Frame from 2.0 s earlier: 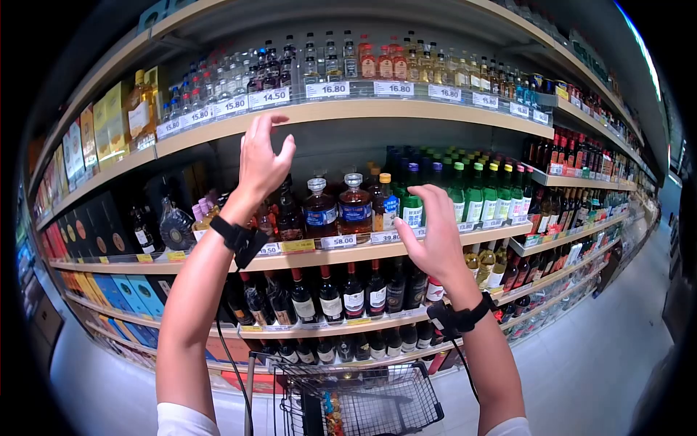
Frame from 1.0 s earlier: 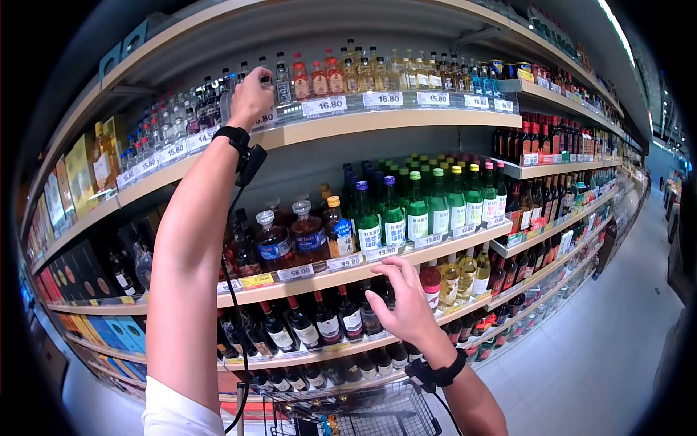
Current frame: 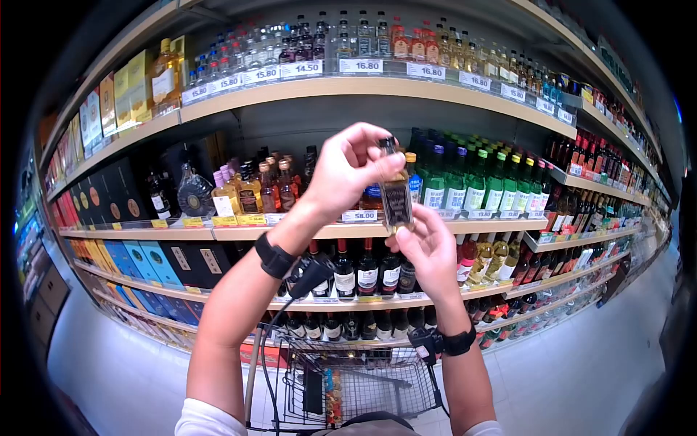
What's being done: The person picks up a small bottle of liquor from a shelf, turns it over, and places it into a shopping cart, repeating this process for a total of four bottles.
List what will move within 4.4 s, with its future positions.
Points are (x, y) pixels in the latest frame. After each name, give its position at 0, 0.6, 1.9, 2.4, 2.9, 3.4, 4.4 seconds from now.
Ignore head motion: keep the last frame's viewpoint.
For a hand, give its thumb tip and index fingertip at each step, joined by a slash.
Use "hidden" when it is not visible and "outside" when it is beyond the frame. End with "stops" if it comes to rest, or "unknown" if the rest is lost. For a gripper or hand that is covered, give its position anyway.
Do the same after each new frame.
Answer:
mini amber liquor bottle with black label: (395, 194) (374, 234) (327, 305) (316, 352) (348, 387) (389, 406) (338, 371)
left hand: (398, 159)/(394, 144) (369, 192)/(382, 180) (305, 289)/(313, 278) (306, 357)/(303, 345) (328, 387)/(329, 380) (374, 403)/(376, 398) (342, 371)/(337, 372)
right hand: (396, 235)/(403, 207) (374, 270)/(377, 249) (344, 312)/(334, 306) (334, 350)/(323, 346) (362, 393)/(365, 381) (403, 415)/(404, 403) (382, 399)/(382, 397)

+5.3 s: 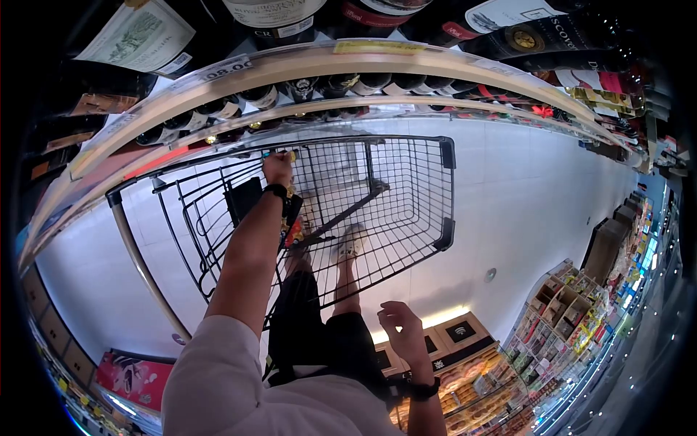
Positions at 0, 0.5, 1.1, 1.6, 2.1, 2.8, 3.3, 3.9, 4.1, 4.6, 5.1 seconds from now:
left hand: (294, 154)/(288, 159) (278, 167)/(278, 162) (261, 251)/(258, 242) (251, 347)/(245, 343) outside unknown
right hand: (383, 315)/(385, 306) (384, 328)/(387, 315) (413, 385)/(415, 371) (437, 411)/(441, 399) (426, 434)/(433, 423) outside unknown

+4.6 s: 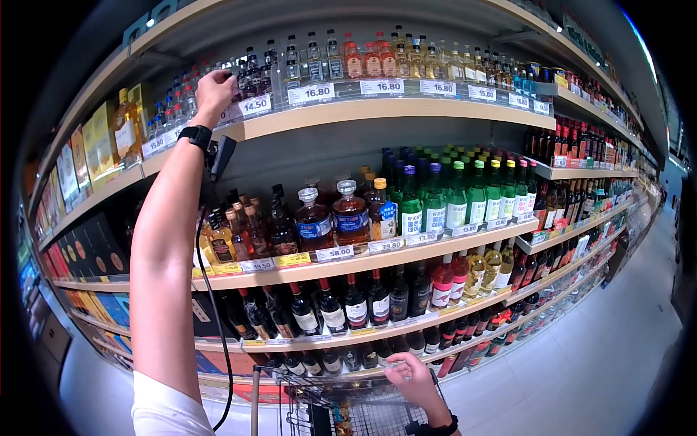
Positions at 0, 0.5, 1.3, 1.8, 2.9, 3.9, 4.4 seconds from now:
mini purple liquor bottle with black label: (234, 88) (198, 110) (308, 335) (323, 341) (410, 338) (416, 337) (389, 354)
left hand: (234, 75)/(228, 71) (171, 79)/(183, 70) (294, 310)/(291, 299) (310, 315)/(315, 297) (412, 308)/(414, 299) (416, 302)/(425, 296) (378, 336)/(379, 330)
right hand: (387, 371)/(389, 362) (353, 371)/(354, 362) (315, 363)/(316, 343) (322, 369)/(322, 354) (414, 364)/(413, 348) (430, 361)/(421, 345) (408, 365)/(395, 360)

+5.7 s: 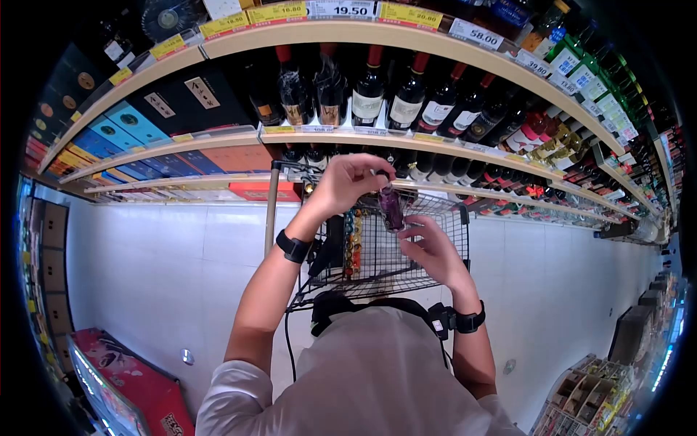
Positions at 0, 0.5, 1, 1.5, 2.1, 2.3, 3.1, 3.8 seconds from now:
mini purple liquor bottle with black label: (390, 205) (359, 250) (362, 240) (369, 230) (366, 222) (366, 220) hidden hidden
left hand: (386, 182)/(390, 172) (360, 247)/(357, 242) (364, 240)/(360, 235) (369, 231)/(368, 227) (367, 221)/(364, 218) (368, 223)/(363, 217) (355, 237)/(354, 228) (358, 204)/(356, 197)
right hand: (404, 245)/(409, 221) (407, 268)/(411, 260) (423, 281)/(425, 276) (425, 285)/(426, 281) (426, 280)/(426, 278) (426, 278)/(426, 276) (434, 251)/(434, 247) (453, 230)/(451, 220)

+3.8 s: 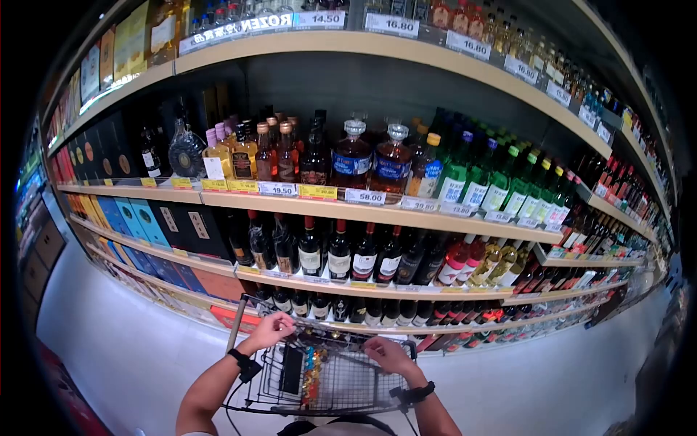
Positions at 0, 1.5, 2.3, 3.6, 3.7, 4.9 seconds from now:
mini purple liquor bottle with black label: hidden hidden hidden outside outside (291, 314)
left hand: (292, 329)/(291, 324) (209, 254)/(203, 252) (267, 49)/(262, 51) outside outside (288, 312)/(284, 278)
right hand: (366, 352)/(367, 345) (381, 328)/(380, 323) (420, 344)/(427, 332) (422, 335)/(427, 324) (404, 331)/(409, 319) (293, 341)/(299, 319)

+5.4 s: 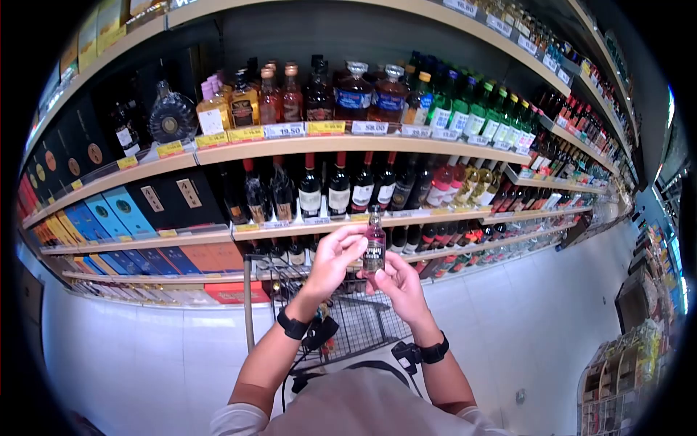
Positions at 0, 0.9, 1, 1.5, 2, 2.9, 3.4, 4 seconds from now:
mini purple liquor bottle with black label: (374, 246) (460, 288) (462, 290) (467, 296) (466, 295) (458, 297) (370, 291) (329, 302)
left hand: (365, 241)/(371, 229) (458, 262)/(453, 256) (463, 265)/(455, 258) (478, 270)/(467, 268) (471, 273)/(469, 266) (452, 275)/(453, 264) (361, 289)/(359, 284) (329, 305)/(327, 300)
right hand: (378, 272)/(372, 254) (470, 305)/(452, 294) (474, 304)/(452, 299) (475, 295)/(452, 301) (475, 298)/(452, 304) (458, 316)/(465, 298) (424, 311)/(423, 305) (393, 326)/(392, 325)

